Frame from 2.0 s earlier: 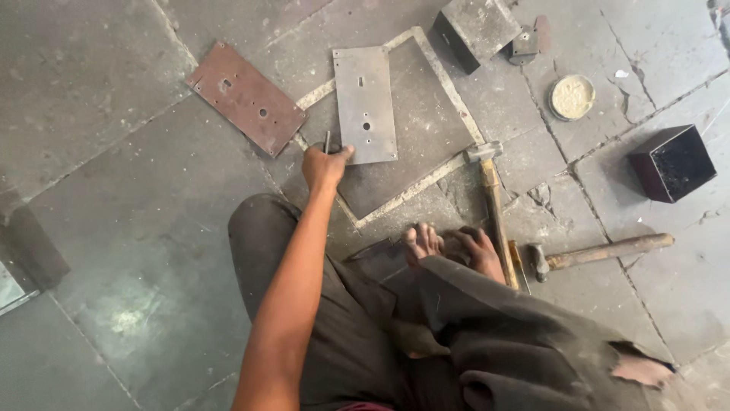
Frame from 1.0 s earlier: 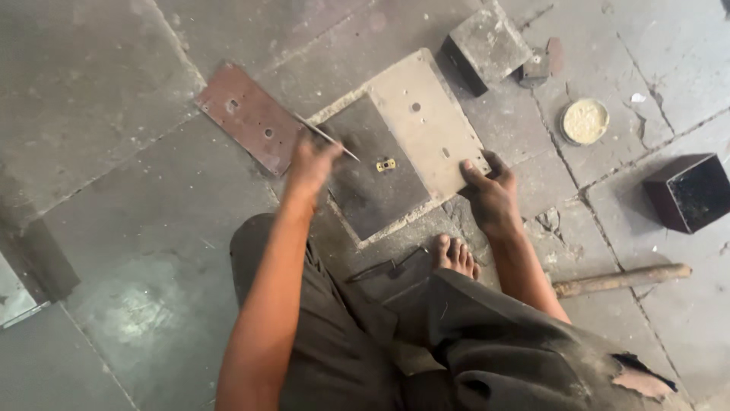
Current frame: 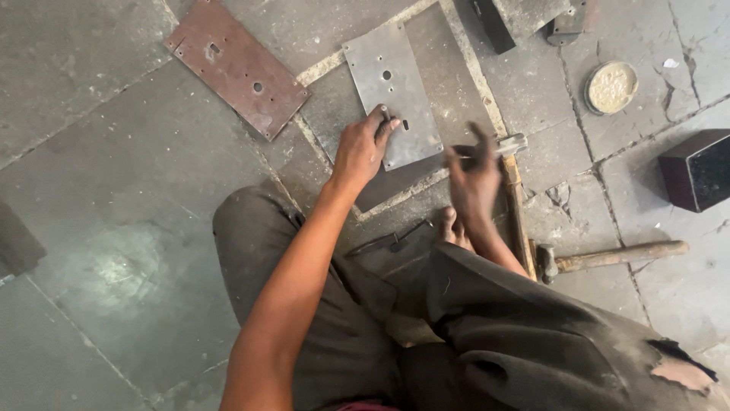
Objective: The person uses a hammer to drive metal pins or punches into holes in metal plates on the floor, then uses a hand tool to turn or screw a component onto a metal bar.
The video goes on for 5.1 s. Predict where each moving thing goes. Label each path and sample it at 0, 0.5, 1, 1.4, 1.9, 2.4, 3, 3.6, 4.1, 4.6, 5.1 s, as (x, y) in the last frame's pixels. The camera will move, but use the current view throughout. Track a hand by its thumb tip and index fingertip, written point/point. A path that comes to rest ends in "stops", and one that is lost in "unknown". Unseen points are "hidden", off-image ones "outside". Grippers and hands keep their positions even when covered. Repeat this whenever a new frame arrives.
silver metal plate with holes: (392, 96) (395, 115) (401, 121) (405, 119) (410, 115) (500, 121) (465, 122) (433, 125) (434, 132) stops
hammer with yellowish wooden handle: (517, 200) (507, 176) (475, 128) (473, 144) (465, 164) (459, 228) (459, 228) (459, 228) (454, 224) (563, 219) (511, 217)
thin metal pin punch: (386, 118) (395, 140) (405, 143) (409, 145) (429, 148) (452, 152) (391, 60) (398, 122) (402, 135) (406, 146) (403, 146)
left hand: (397, 121)/(391, 116) (404, 143)/(397, 128) (411, 151)/(405, 139) (413, 150)/(410, 142) (414, 150)/(415, 134) (436, 145)/(458, 141) (416, 75)/(413, 76) (410, 127)/(402, 125) (411, 141)/(403, 130) (416, 153)/(408, 139) (411, 154)/(404, 141)
right hand: (449, 153)/(472, 128) (524, 217)/(544, 174) (497, 178)/(493, 154) (499, 185)/(491, 166) (497, 196)/(468, 171) (548, 189)/(572, 159) (510, 137)/(506, 127) (478, 139)/(474, 131) (466, 238)/(482, 227) (552, 246)/(606, 225) (511, 234)/(524, 217)

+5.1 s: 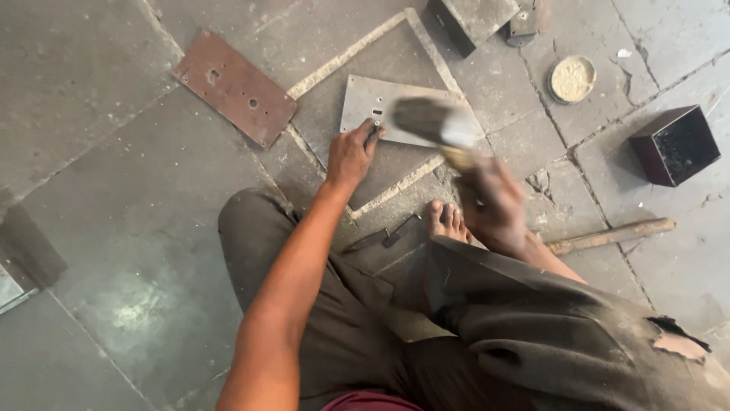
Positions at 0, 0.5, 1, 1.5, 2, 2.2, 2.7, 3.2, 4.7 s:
silver metal plate with holes: (401, 113) (399, 113) (410, 102) (400, 66) (407, 89) (403, 89) (406, 76) (411, 88) (398, 83)
hammer with yellowish wooden handle: (465, 167) (432, 170) (435, 205) (430, 195) (433, 196) (433, 196) (440, 191) (443, 136) (452, 180)
thin metal pin punch: (375, 127) (348, 116) (322, 105) (350, 93) (332, 98) (329, 99) (374, 107) hidden hidden
left hand: (383, 132)/(376, 122) (379, 140)/(378, 124) (344, 112)/(342, 123) (357, 93)/(354, 96) (348, 107)/(343, 108) (347, 112)/(340, 114) (387, 108)/(378, 108) (386, 130)/(383, 112) (385, 198)/(369, 182)
right hand: (460, 174)/(462, 149) (437, 197)/(434, 161) (478, 161)/(477, 156) (429, 212)/(445, 186) (456, 126)/(462, 117) (454, 122)/(463, 112) (441, 210)/(449, 196) (460, 153)/(460, 137) (447, 175)/(451, 158)

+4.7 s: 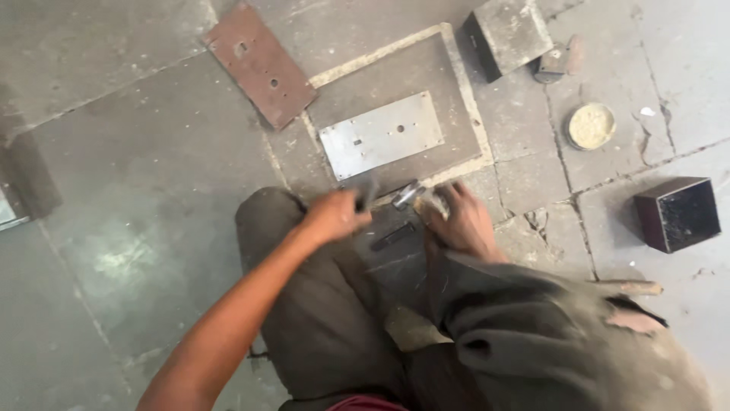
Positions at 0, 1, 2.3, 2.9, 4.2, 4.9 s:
hammer with yellowish wooden handle: (433, 213) (517, 126) (458, 151) (510, 82) (577, 133) (462, 155)
thick dark steel punch: (365, 196) (421, 112) (400, 127) (375, 94) (383, 137) (387, 176)
left hand: (368, 216)/(356, 198) (432, 118)/(422, 102) (406, 128)/(402, 114) (388, 90)/(378, 90) (396, 134)/(388, 127) (387, 184)/(382, 178)
right hand: (429, 208)/(437, 192) (506, 147)/(518, 111) (466, 175)/(463, 138) (502, 114)/(526, 70) (548, 159)/(595, 130) (466, 184)/(470, 146)

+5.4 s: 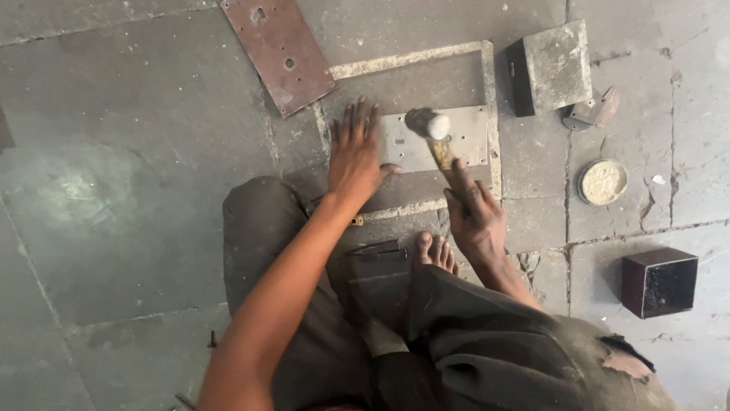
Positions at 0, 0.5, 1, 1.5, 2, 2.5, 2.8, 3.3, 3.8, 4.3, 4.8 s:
silver metal plate with holes: (424, 139) (424, 139) (424, 139) (444, 136) (411, 127) (411, 127) (411, 127) (411, 127) (411, 127) (407, 9) hidden
hammer with yellowish wooden handle: (452, 171) (480, 170) (499, 186) (533, 197) (471, 164) (458, 158) (462, 148) (436, 174) (447, 201) (464, 219) (465, 220)
left hand: (398, 173)/(373, 105) (408, 178)/(391, 105) (415, 177)/(407, 109) (403, 157)/(405, 148) (412, 165)/(393, 93) (381, 169)/(348, 94) (387, 174)/(368, 102) (390, 173)/(371, 104) (392, 173)/(375, 105) (409, 56)/(370, 22) (305, 86)/(267, 89)
right hand: (450, 192)/(463, 164) (473, 190)/(489, 161) (489, 203)/(509, 175) (517, 224)/(550, 198) (469, 188)/(471, 160) (459, 180)/(461, 149) (462, 180)/(471, 148) (438, 193)/(437, 166) (448, 222)/(445, 197) (463, 240)/(471, 211) (461, 240)/(470, 211)

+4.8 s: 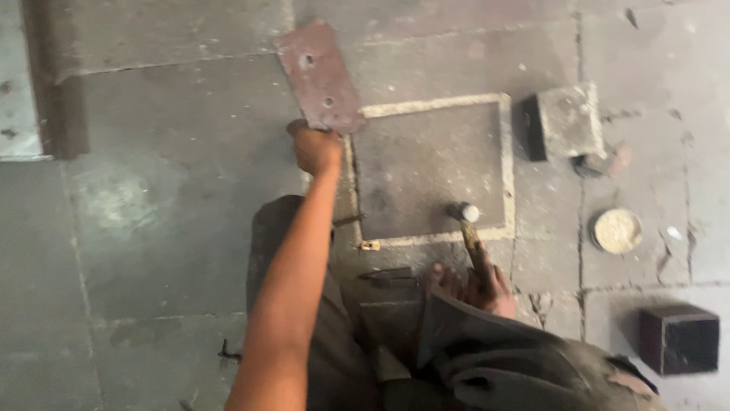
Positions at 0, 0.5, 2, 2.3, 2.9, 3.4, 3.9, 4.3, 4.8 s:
rust-brown metal plate with holes: (319, 78) (335, 78) (418, 165) stops
hammer with yellowish wooden handle: (478, 253) (475, 253) (591, 228) (512, 226) (500, 211) (536, 205) (505, 224) (556, 208) (497, 186)
thick dark steel punch: hidden hidden (439, 174) (438, 175) (439, 172) (442, 178) (437, 168) (436, 138) (418, 132)
left hand: (340, 121)/(307, 121) (354, 115)/(339, 104) (445, 179)/(438, 173) (445, 179)/(436, 162) (445, 178)/(437, 158) (446, 184)/(441, 177) (438, 170)/(440, 161) (444, 144)/(437, 138) (427, 140)/(421, 126)
right hand: (473, 273)/(484, 245) (471, 274)/(481, 246) (562, 256)/(610, 235) (505, 242)/(523, 213) (496, 233)/(505, 204) (525, 234)/(550, 204) (499, 250)/(514, 217) (546, 234)/(581, 208) (490, 215)/(507, 181)

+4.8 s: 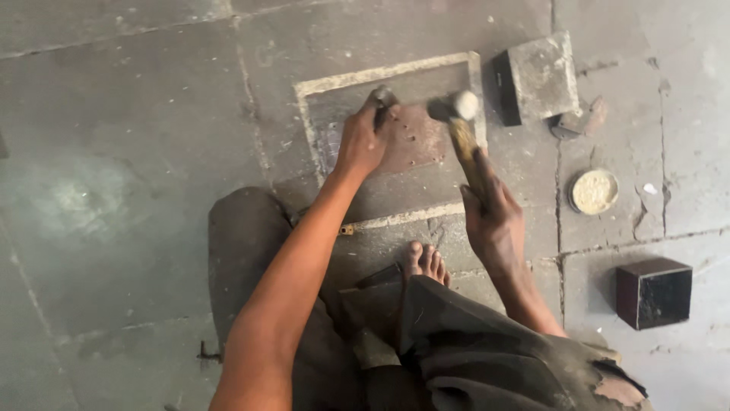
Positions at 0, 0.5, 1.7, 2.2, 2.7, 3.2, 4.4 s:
hammer with yellowish wooden handle: (470, 158) (472, 167) (463, 171) (407, 179) (404, 176) (403, 164) (457, 161)
thick dark steel punch: (381, 105) (363, 135) (339, 144) (348, 153) (341, 228) stops
left hand: (394, 111)/(387, 96) (377, 135)/(367, 121) (356, 143)/(346, 130) (360, 147)/(353, 130) (354, 171)/(333, 109) (360, 183)/(339, 112) (368, 179)/(352, 113)
right hand: (465, 189)/(480, 152) (469, 198)/(495, 164) (456, 200)/(486, 171) (415, 209)/(414, 174) (406, 193)/(402, 162) (409, 192)/(408, 158) (450, 189)/(457, 156)

